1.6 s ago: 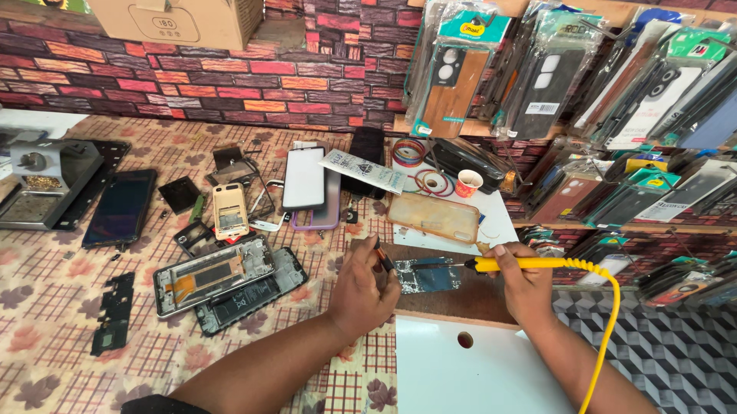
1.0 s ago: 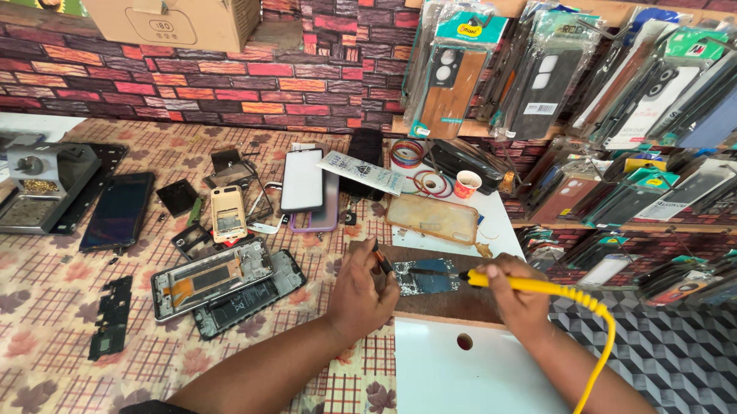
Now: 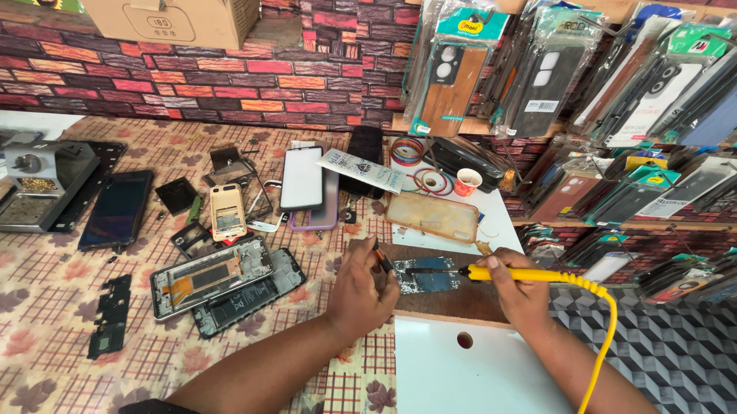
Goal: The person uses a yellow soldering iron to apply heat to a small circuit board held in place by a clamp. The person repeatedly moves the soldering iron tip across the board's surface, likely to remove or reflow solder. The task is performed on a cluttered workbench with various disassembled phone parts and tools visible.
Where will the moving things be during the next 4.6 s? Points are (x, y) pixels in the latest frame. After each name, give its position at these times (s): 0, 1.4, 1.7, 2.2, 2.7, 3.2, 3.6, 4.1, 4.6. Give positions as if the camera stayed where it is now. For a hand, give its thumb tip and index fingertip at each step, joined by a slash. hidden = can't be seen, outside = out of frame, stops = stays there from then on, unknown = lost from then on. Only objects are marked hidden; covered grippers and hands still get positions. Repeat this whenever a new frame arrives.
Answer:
yellow soldering iron: (507, 274) (503, 259) (503, 261) (491, 314) (505, 254) (501, 255) stops
right hand: (492, 261)/(483, 266) (495, 247)/(483, 254) (493, 248)/(481, 256) (465, 300)/(467, 296) (498, 240)/(484, 249) (491, 241)/(478, 251) stops

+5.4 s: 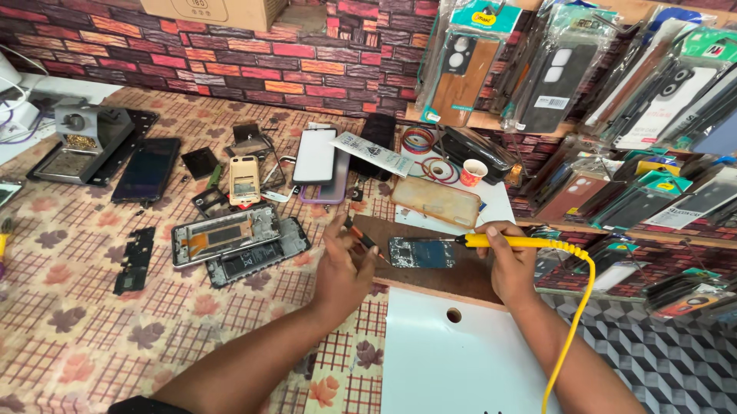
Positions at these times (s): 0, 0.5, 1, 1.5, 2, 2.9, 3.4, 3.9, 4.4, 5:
yellow soldering iron: (500, 241) (490, 237) (485, 224) (495, 234) (488, 240) (482, 244) (481, 246) (476, 271) (478, 250) (473, 270)
left hand: (374, 252)/(341, 217) (377, 253)/(347, 220) (377, 256)/(349, 220) (377, 255)/(350, 221) (378, 254)/(351, 220) (382, 259)/(360, 226) stops
right hand: (492, 231)/(482, 232) (481, 228)/(476, 228) (480, 207)/(471, 215) (498, 216)/(494, 219) (483, 223)/(472, 233) (474, 228)/(465, 237) (472, 229)/(462, 240) (450, 253)/(452, 261) (467, 234)/(460, 244) (448, 253)/(449, 259)

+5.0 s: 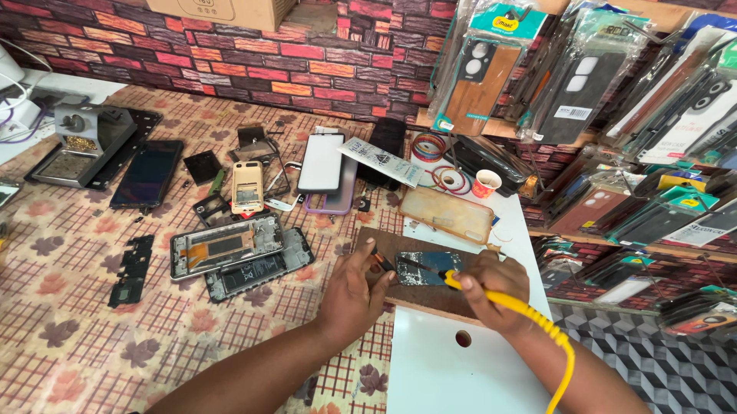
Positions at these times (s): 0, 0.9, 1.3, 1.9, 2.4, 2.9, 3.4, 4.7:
yellow soldering iron: (489, 294) (502, 245) (497, 247) (488, 289) (503, 244) (502, 247) (498, 266) (506, 240)
right hand: (463, 276)/(463, 281) (501, 223)/(483, 236) (495, 226)/(478, 239) (463, 271)/(464, 275) (504, 222)/(487, 236) (499, 227)/(483, 239) (486, 245)/(474, 254) (510, 217)/(494, 232)

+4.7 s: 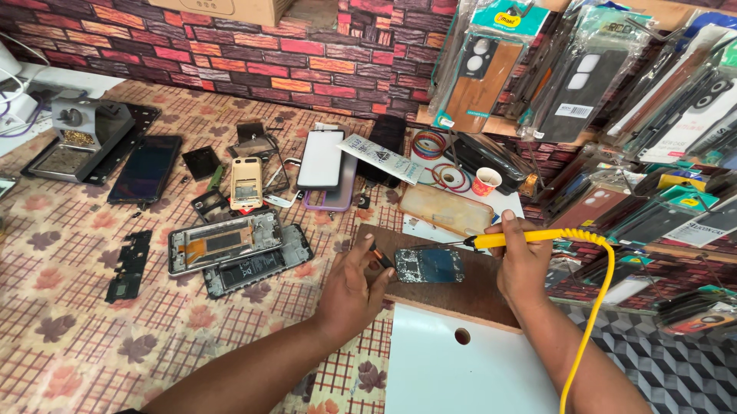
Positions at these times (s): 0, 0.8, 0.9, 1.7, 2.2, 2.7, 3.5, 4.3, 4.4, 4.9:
yellow soldering iron: (507, 239) (503, 257) (500, 266) (506, 250) (505, 249) (510, 248) (506, 249) (503, 253) stops
right hand: (510, 216)/(495, 231) (494, 237)/(479, 248) (486, 244)/(476, 255) (506, 227)/(488, 240) (504, 228)/(488, 240) (513, 225)/(497, 237) (504, 228)/(488, 239) (500, 234)/(484, 244) stops

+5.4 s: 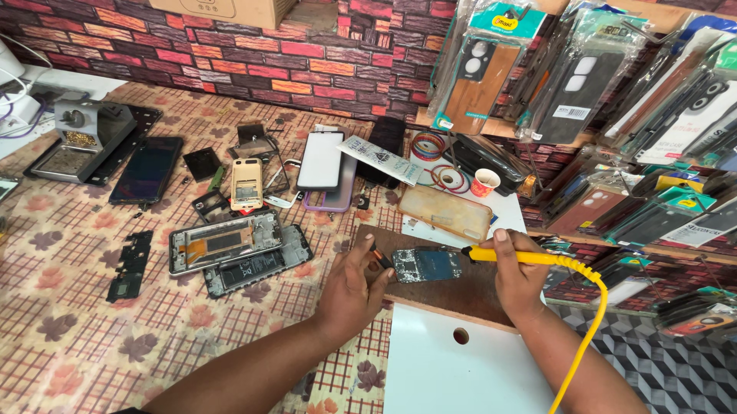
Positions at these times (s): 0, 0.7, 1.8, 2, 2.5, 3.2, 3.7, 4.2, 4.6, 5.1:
yellow soldering iron: (506, 256) (507, 259) (502, 266) (501, 267) stops
right hand: (502, 236)/(486, 246) (501, 237)/(485, 250) (495, 248)/(480, 258) (494, 249)/(481, 260) (492, 251)/(484, 263) (489, 250)/(472, 260) (495, 248)/(479, 257) (490, 251)/(477, 262) stops

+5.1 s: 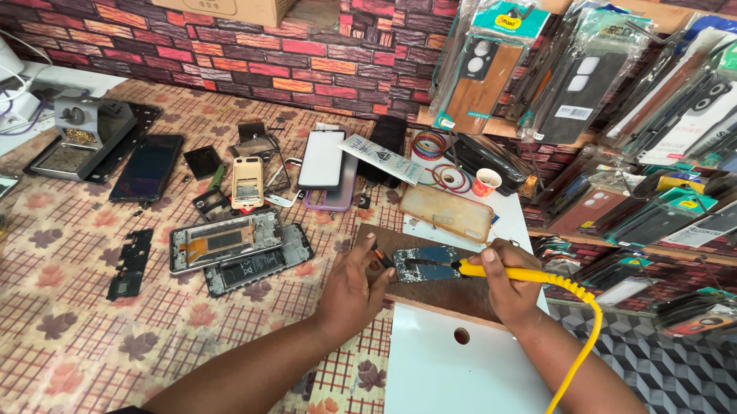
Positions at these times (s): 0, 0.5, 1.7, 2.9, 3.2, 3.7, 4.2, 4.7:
yellow soldering iron: (499, 271) (491, 299) (503, 261) (506, 244) (506, 245) (499, 285) (511, 241) (508, 245)
right hand: (487, 251)/(476, 262) (469, 279)/(472, 287) (499, 238)/(483, 248) (507, 221)/(496, 235) (505, 223)/(494, 237) (479, 265)/(475, 272) (517, 219)/(505, 232) (511, 223)/(498, 239)

